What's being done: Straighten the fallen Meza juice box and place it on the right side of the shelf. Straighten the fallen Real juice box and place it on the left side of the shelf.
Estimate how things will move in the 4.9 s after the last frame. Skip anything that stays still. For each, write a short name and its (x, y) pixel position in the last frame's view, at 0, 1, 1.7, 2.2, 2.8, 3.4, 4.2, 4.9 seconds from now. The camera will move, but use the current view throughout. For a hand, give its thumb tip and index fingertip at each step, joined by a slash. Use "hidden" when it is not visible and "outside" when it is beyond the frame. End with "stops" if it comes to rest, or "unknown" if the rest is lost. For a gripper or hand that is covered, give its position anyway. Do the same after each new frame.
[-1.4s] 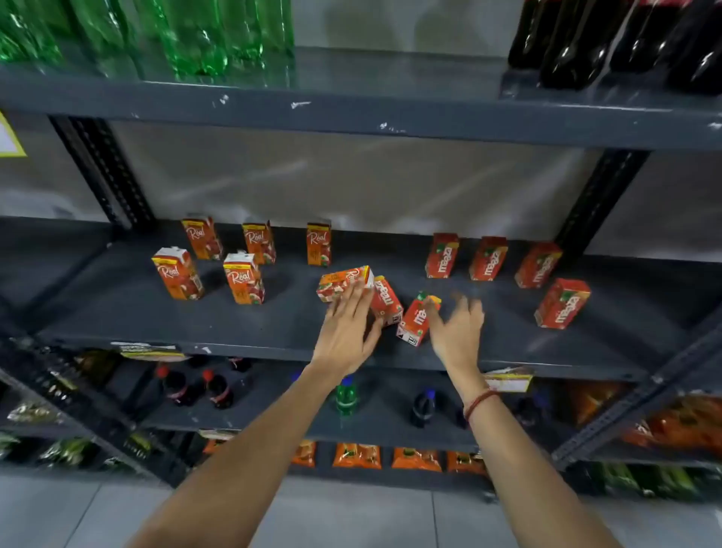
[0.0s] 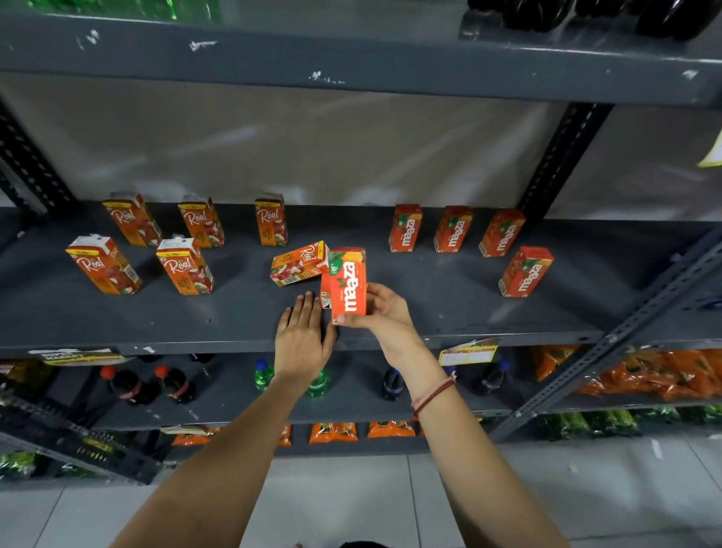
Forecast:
red Maaza juice box: (347, 284) (468, 262) (473, 270) stops
red Maaza juice box: (327, 292) (327, 292) (327, 292) (334, 279) (345, 275) (352, 272) (403, 276) (414, 272)
right hand: (336, 322)/(355, 291) (447, 287)/(473, 269) (458, 296)/(475, 281) (331, 285)/(344, 293) (327, 292)/(347, 289) (341, 306)/(363, 282) (398, 305)/(411, 277) (397, 298)/(405, 300)

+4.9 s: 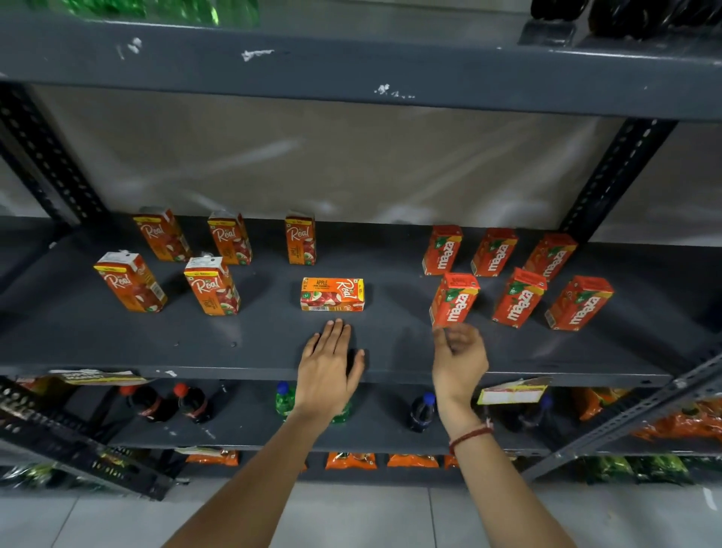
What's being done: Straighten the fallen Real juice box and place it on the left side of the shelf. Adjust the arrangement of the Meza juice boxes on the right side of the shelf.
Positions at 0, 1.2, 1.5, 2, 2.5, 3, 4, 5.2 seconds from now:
orange Real juice box: (333, 294) (305, 281) (292, 286) (295, 286) (299, 286) (298, 283) (285, 287) (285, 287)
left hand: (359, 348)/(343, 334) (275, 343)/(267, 329) (274, 343)/(265, 330) (275, 344)/(265, 330) (274, 344)/(266, 330) (273, 346)/(267, 331) (315, 346)/(305, 323) (464, 320)/(435, 309)
right hand: (436, 329)/(444, 331) (285, 297)/(327, 288) (276, 313)/(308, 292) (280, 312)/(312, 289) (289, 311)/(311, 282) (294, 312)/(309, 288) (397, 323)/(403, 316) (488, 322)/(514, 310)

